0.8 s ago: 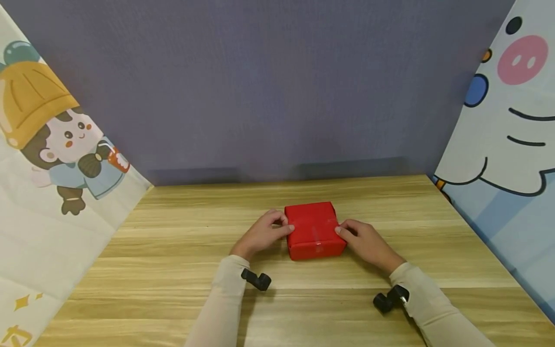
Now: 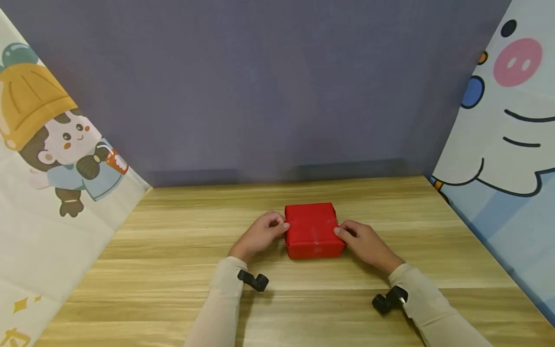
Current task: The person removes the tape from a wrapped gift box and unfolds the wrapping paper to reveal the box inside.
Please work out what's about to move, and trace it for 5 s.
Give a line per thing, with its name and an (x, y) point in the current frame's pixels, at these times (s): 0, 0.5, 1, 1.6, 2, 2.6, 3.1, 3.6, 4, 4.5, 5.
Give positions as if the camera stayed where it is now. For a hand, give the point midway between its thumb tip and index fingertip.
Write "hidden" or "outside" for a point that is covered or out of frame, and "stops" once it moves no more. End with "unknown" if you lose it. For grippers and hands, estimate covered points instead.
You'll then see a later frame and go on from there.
left hand: (288, 230) (286, 224) (286, 225) (294, 224) (299, 220) (303, 221) stops
right hand: (339, 235) (339, 235) (338, 231) (336, 225) (329, 229) (324, 234) stops

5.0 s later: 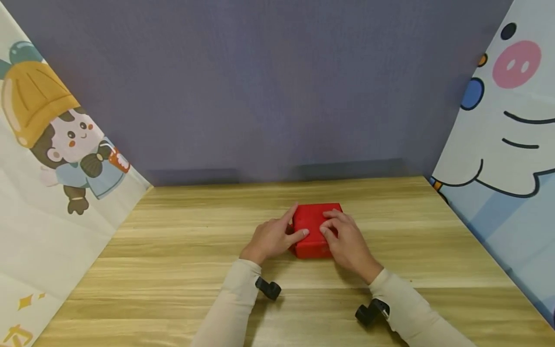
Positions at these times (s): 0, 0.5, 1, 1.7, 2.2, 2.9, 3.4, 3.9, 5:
red wrapping paper: (315, 229) (316, 230) (316, 230) (317, 231) (317, 231) (318, 232) (320, 232) (323, 232) (327, 230)
red gift box: (317, 228) (317, 230) (318, 229) (318, 230) (318, 230) (319, 230) (321, 230) (325, 229) (328, 226)
left hand: (305, 219) (308, 222) (309, 221) (308, 221) (308, 221) (308, 226) (307, 234) (306, 232) (312, 234)
right hand: (324, 231) (326, 236) (326, 241) (332, 251) (331, 241) (336, 244) (344, 239) (345, 240) (354, 224)

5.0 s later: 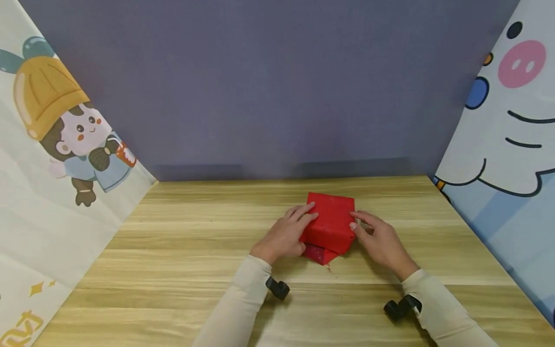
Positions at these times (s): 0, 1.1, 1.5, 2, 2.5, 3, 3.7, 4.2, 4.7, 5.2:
red wrapping paper: (328, 226) (321, 225) (318, 223) (303, 223) (294, 225) (294, 226) (296, 233) (296, 233) (306, 247) (319, 250)
left hand: (314, 230) (303, 214) (291, 216) (266, 207) (255, 213) (273, 234) (281, 243) stops
right hand: (355, 220) (352, 221) (350, 223) (351, 222) (351, 226) (341, 234) (353, 223) (372, 208) (397, 206) (401, 214)

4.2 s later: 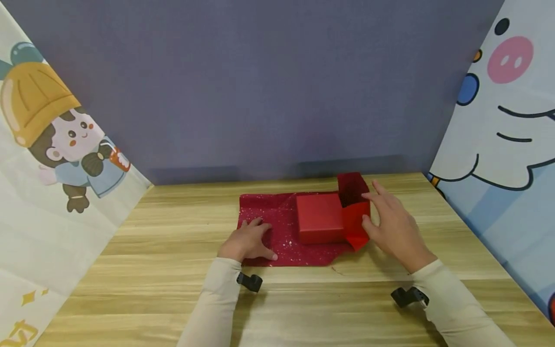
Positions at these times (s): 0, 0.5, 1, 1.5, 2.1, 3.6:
red wrapping paper: (293, 233) (303, 247) (316, 249) (322, 249) (322, 250) (319, 254)
right hand: (368, 206) (392, 203) (396, 211) (393, 235) (390, 245) (398, 250)

